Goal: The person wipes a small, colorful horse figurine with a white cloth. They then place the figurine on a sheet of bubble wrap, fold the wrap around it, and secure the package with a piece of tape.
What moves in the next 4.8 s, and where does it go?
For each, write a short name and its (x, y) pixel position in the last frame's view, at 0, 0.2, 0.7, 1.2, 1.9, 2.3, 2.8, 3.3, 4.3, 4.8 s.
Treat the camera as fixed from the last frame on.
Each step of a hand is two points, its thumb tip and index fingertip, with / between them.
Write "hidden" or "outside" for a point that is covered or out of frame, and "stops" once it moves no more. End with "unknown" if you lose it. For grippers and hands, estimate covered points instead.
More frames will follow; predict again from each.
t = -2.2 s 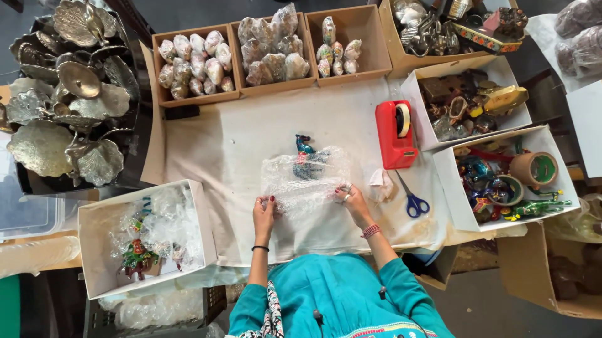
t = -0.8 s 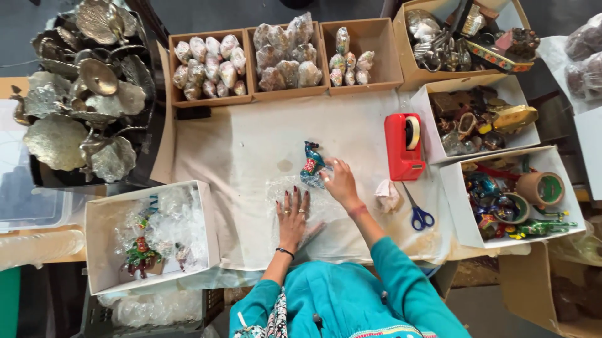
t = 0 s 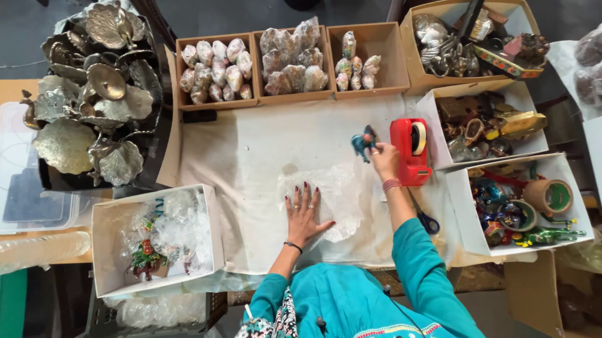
teal painted horse figurine: (365, 144) (370, 142) (323, 175) (324, 178) (320, 193) (318, 192) (322, 192) (322, 192) (324, 173) (318, 182)
clear bubble wrap sheet: (322, 204) (322, 192) (313, 185) (321, 196) (321, 202) (321, 202) (321, 202) (327, 203) (322, 185) (322, 186)
left hand: (335, 223)/(317, 188) (334, 206)/(316, 171) (329, 206)/(308, 182) (328, 222)/(332, 209) (333, 250)/(324, 220) (332, 250)/(327, 222) (332, 245)/(318, 217) (325, 242)/(307, 221) (323, 227)/(326, 211) (323, 229)/(326, 210)
right hand: (370, 149)/(374, 145) (378, 148)/(379, 143) (333, 182)/(335, 176) (332, 186)/(337, 180) (333, 210)/(335, 201) (322, 212)/(325, 189) (342, 250)/(353, 221) (353, 246)/(355, 223) (334, 181)/(323, 163) (329, 191)/(316, 170)

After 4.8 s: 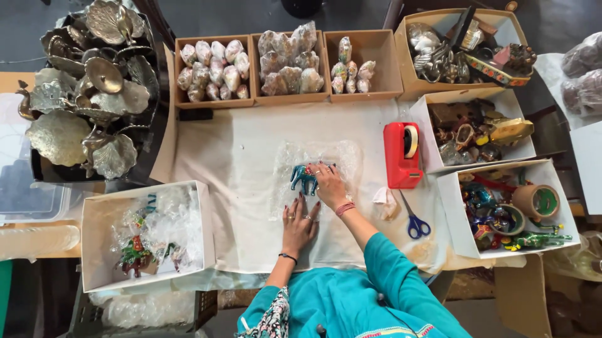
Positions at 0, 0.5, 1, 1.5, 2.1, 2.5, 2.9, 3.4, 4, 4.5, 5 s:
clear bubble wrap sheet: (315, 179) (315, 179) (317, 170) (318, 167) (318, 162) (318, 161) (317, 163) (317, 168) (317, 171) stops
left hand: (315, 221)/(319, 202) (315, 222)/(318, 202) (309, 202)/(311, 197) (306, 189)/(303, 185) (318, 180)/(305, 158) (322, 185)/(315, 160) (320, 175)/(312, 163) (315, 169)/(309, 166) (315, 174)/(309, 171) stops
right hand: (322, 184)/(310, 163) (322, 181)/(311, 161) (325, 208)/(327, 187) (334, 193)/(336, 188) (325, 171)/(327, 168) (318, 169)/(318, 165) (317, 163)/(319, 157) (348, 179)/(355, 172) (337, 178)/(352, 168) (326, 172)/(330, 169) (321, 185)/(324, 170)

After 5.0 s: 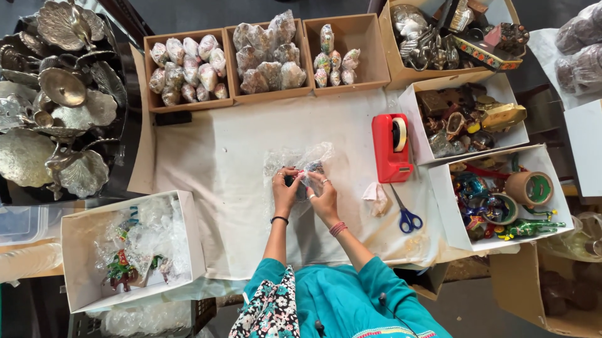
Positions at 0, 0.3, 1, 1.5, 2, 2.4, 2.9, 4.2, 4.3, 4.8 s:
right hand: (308, 187)/(311, 172) (310, 183)/(305, 175) (305, 175)/(307, 173) (311, 178)/(307, 170) (318, 164)/(322, 155) (336, 117)/(333, 114) (307, 159)/(307, 156) (337, 148)/(339, 140) (327, 155)/(327, 143) (323, 160)/(323, 151)

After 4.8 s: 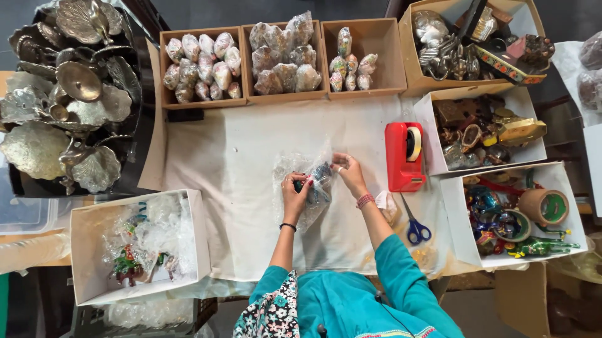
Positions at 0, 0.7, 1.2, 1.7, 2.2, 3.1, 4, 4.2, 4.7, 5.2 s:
left hand: (311, 181)/(304, 179) (312, 181)/(305, 180) (312, 181)/(305, 180) (310, 180)/(310, 169) (311, 180)/(310, 171) (310, 184)/(307, 172) (311, 183)/(308, 165) (312, 182)/(307, 164) (313, 182)/(297, 164) (313, 183)/(299, 164)
right hand: (333, 164)/(333, 155) (321, 169)/(320, 165) (311, 168)/(312, 165) (313, 172)/(316, 141) (330, 164)/(326, 157) (320, 171)/(315, 165) stops

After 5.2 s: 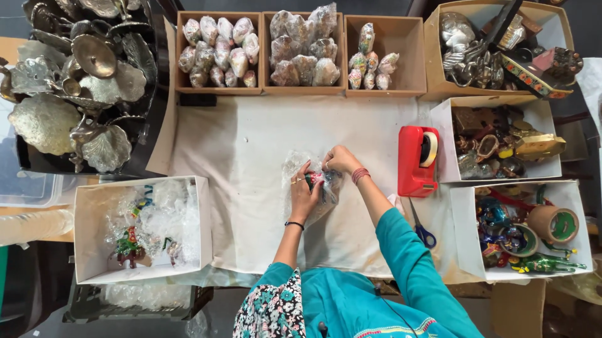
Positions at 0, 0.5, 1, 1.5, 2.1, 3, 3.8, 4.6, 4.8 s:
left hand: (321, 182)/(309, 161) (320, 180)/(304, 164) (318, 182)/(301, 171) (311, 184)/(302, 171) (285, 174)/(287, 169) (326, 218)/(322, 195) (322, 214)/(322, 191) (317, 211)/(323, 190) (309, 211)/(312, 194)
right hand: (327, 167)/(324, 165) (321, 168)/(319, 165) (324, 186)/(318, 177) (326, 190)/(322, 183) (324, 192)/(322, 187) (327, 199)/(329, 196) (327, 201)/(325, 192) (326, 191)/(329, 187) (325, 191)/(335, 179)

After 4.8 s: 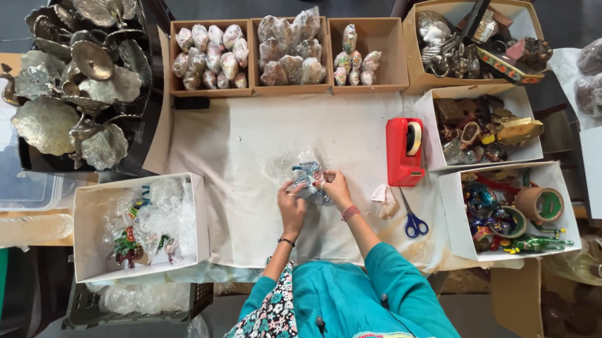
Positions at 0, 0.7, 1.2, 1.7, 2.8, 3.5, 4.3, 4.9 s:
teal painted horse figurine: (310, 178) (311, 185) (314, 191) (313, 187) (312, 182) (313, 182) (309, 168) (303, 171)
clear bubble wrap sheet: (299, 174) (306, 182) (306, 182) (311, 184) (310, 179) (314, 177) (308, 163) (302, 164)
left hand: (300, 201)/(302, 183) (278, 194)/(281, 185) (297, 186)/(303, 183) (302, 183)/(297, 171) (313, 196)/(309, 186) (322, 197)/(313, 185) (321, 180)/(311, 161) (294, 171)/(293, 170)
right hand: (315, 183)/(325, 171) (322, 187)/(318, 185) (319, 194)/(315, 189) (312, 190)/(313, 184) (314, 188)/(319, 175) (322, 188)/(319, 174) (316, 169)/(315, 160) (313, 168)/(310, 162)

